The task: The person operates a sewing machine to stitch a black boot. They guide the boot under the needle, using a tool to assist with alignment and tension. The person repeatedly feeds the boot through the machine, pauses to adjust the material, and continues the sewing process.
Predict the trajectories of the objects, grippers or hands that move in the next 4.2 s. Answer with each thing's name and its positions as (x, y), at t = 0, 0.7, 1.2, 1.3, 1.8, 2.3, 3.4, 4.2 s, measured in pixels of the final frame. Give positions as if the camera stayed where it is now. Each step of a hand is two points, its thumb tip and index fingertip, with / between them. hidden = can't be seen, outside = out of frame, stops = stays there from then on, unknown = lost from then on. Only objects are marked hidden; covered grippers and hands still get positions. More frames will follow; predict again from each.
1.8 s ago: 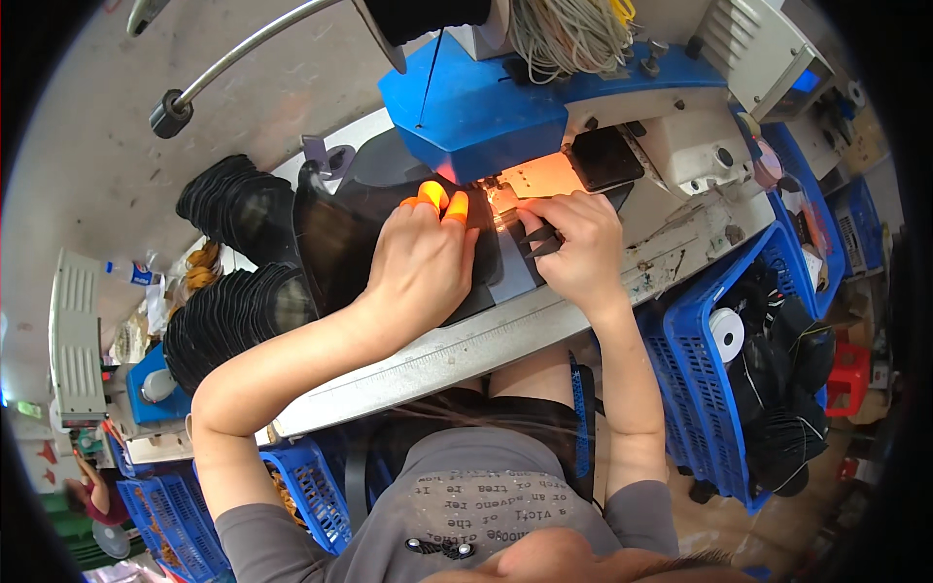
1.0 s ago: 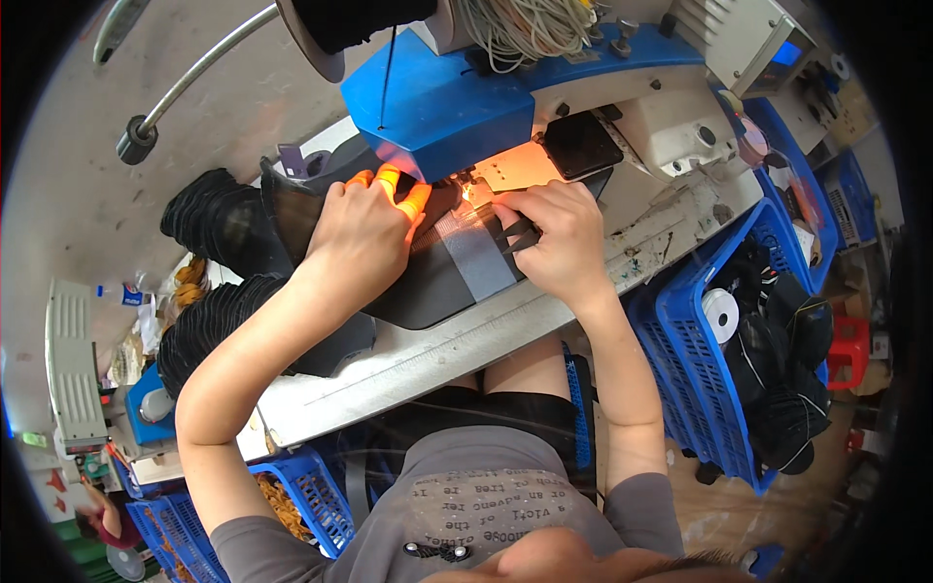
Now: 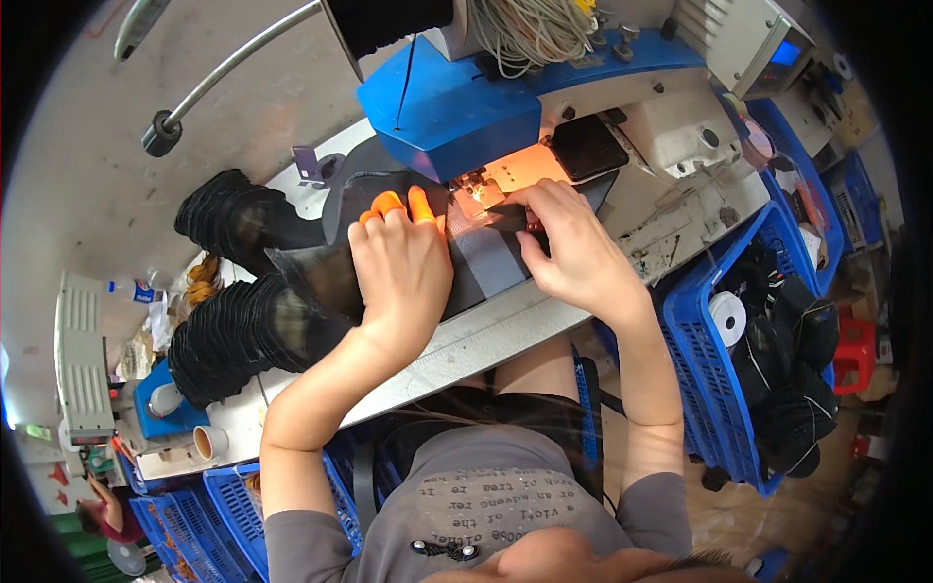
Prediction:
black boot upper: (350, 255) (362, 273) (360, 290) (364, 282) (381, 279) (382, 271) (320, 332) (320, 332)
black boot upper: (268, 229) (268, 229) (268, 229) (268, 229) (268, 229) (268, 229) (274, 231) (369, 218)
black thread snips: (518, 219) (512, 214) (487, 296) (486, 310) (500, 281) (499, 273) (538, 251) (534, 239)
left hand: (434, 223)/(413, 209) (457, 285)/(435, 240) (421, 343)/(422, 303) (415, 337)/(417, 304) (394, 307)/(414, 300) (388, 323)/(395, 288) (332, 234)/(322, 230) (454, 265)/(456, 228)
right hand: (516, 236)/(510, 202) (496, 216)/(510, 201) (488, 306)/(458, 279) (464, 305)/(445, 280) (455, 280)/(461, 242) (445, 278)/(449, 265) (488, 244)/(485, 246) (531, 239)/(507, 207)

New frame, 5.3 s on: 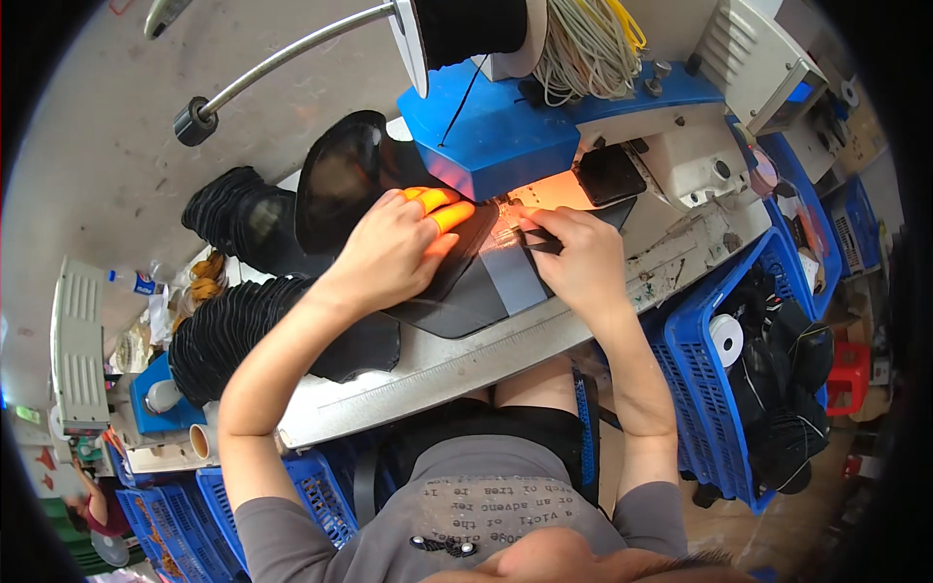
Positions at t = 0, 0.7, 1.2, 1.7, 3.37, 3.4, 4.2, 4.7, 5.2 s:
black boot upper: (372, 197) (380, 248) (390, 236) (371, 231) (388, 294) (385, 296) (382, 279) (386, 275) (392, 275)
black thread snips: (544, 240) (550, 247) (549, 247) hidden (526, 288) (525, 300) (500, 326) (496, 326) (494, 331)
left hand: (451, 241)/(461, 210) (464, 250)/(456, 221) (461, 260)/(461, 233) (452, 230)/(447, 201) (471, 337)/(458, 278) (463, 342)/(459, 288) (443, 333)/(426, 315) (446, 327)/(442, 316) (448, 321)/(445, 312)

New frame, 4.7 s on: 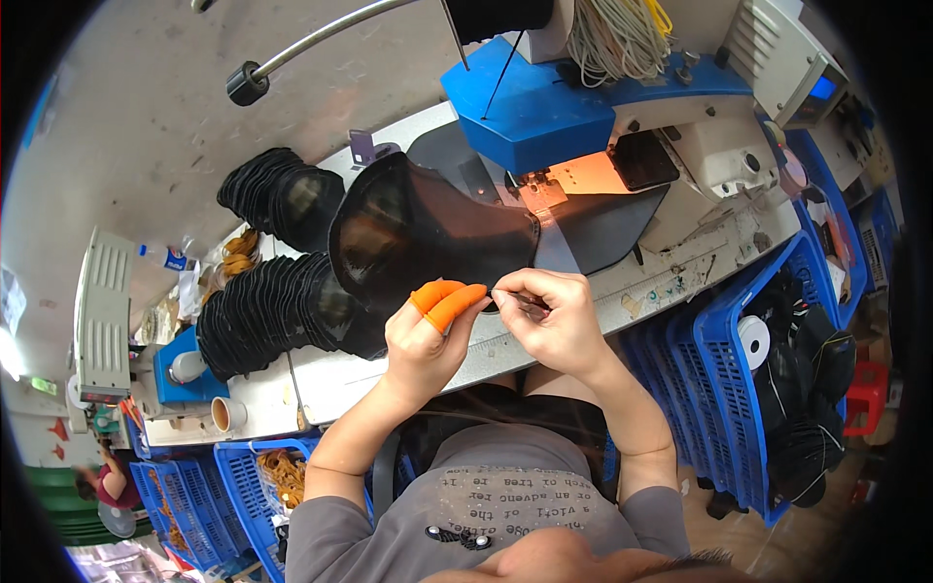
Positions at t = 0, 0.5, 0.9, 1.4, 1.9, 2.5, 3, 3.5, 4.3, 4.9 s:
black boot upper: (426, 238) (429, 239) (426, 243) (425, 236) (338, 278) (379, 310) (336, 298) stops
black boot upper: (308, 204) (308, 204) (308, 204) (308, 204) (308, 204) (308, 204) (309, 211) (230, 263) (392, 246) (410, 157)
black thread snips: (529, 303) (528, 308) (529, 304) (537, 300) (574, 317) hidden hidden hidden (597, 260) (554, 215)
left hand: (480, 303)/(477, 290) (482, 297)/(480, 287) (481, 296)/(480, 289) (481, 304)/(482, 255) (395, 302)/(380, 270) (438, 325)/(414, 291) (368, 318)/(344, 287) (379, 309)/(353, 279) (505, 267)/(510, 233) (492, 223)/(511, 202)
right hand: (502, 309)/(499, 295) (506, 305)/(501, 290) (508, 304)/(502, 289) (506, 299)/(505, 291) (524, 314)/(511, 292) (418, 266)/(398, 252) (381, 239)/(372, 232) (349, 315)/(319, 295) (582, 264)/(565, 238) (541, 215)/(547, 200)

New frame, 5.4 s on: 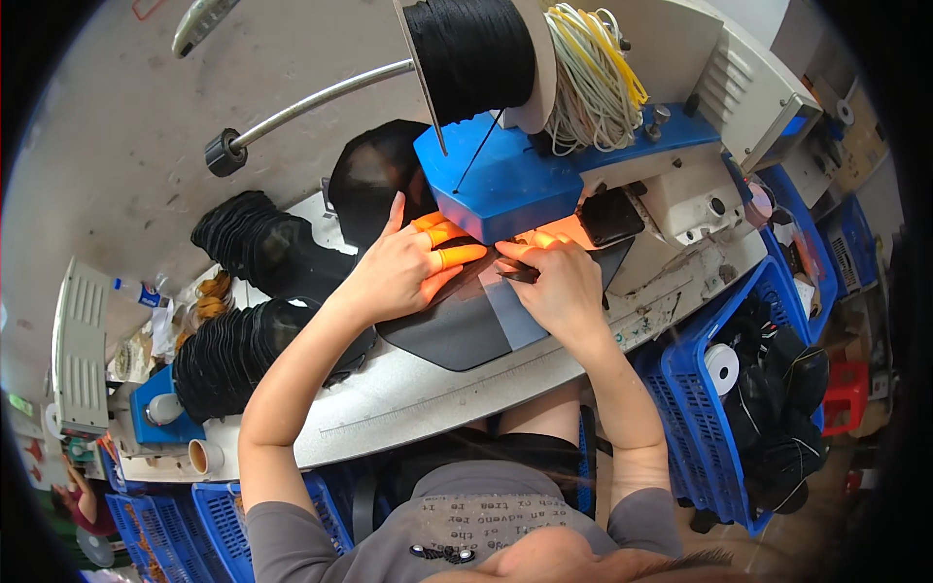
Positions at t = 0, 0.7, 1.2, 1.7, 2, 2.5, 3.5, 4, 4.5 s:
black boot upper: (397, 211) (404, 205) (401, 206) (409, 203) (406, 205) (413, 234) (422, 242) (412, 287) (431, 294)
black thread snips: (522, 271) (519, 275) (514, 277) (517, 280) (553, 286) (561, 293) (558, 294) stops
left hand: (449, 274)/(473, 252) (457, 272)/(477, 249) (451, 271)/(473, 247) (451, 270)/(472, 247) (453, 266)/(461, 237) (461, 271)/(464, 250) (447, 274)/(456, 251) (453, 268)/(451, 242) (453, 262)/(445, 245)
right hand: (507, 263)/(506, 243) (507, 268)/(506, 245) (515, 276)/(505, 246) (514, 277)/(506, 248) (553, 286)/(540, 258) (553, 287)/(544, 263) stops

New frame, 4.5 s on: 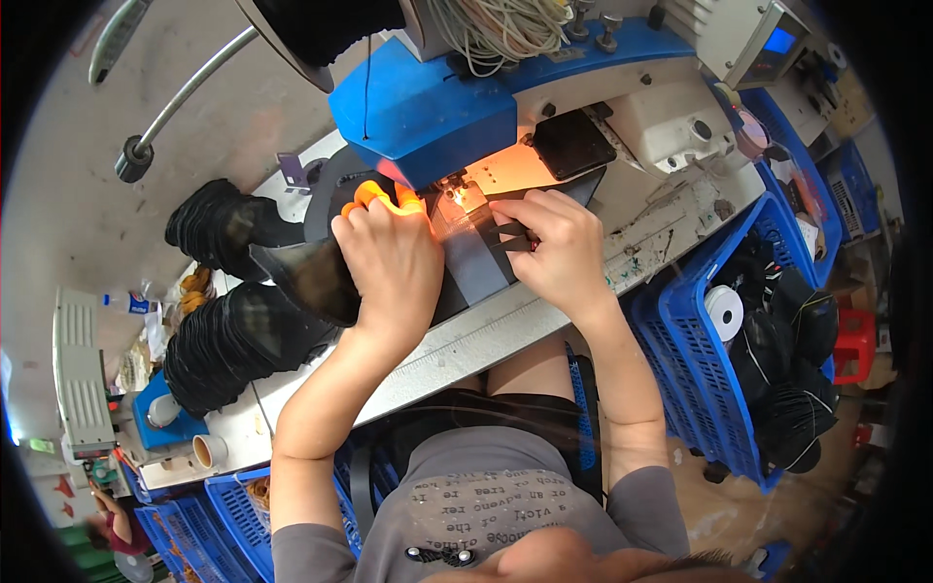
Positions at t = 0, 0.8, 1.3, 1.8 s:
black boot upper: (338, 255) (338, 261) (360, 319) (370, 322)
black thread snips: (516, 236) (457, 205) (528, 321) (534, 324)
left hand: (405, 217)/(396, 200) (408, 242)/(390, 248) (436, 340)/(439, 302) (445, 356)/(455, 315)
right hand: (515, 237)/(499, 209) (469, 217)/(479, 209) (482, 320)/(485, 319) (493, 337)/(485, 338)

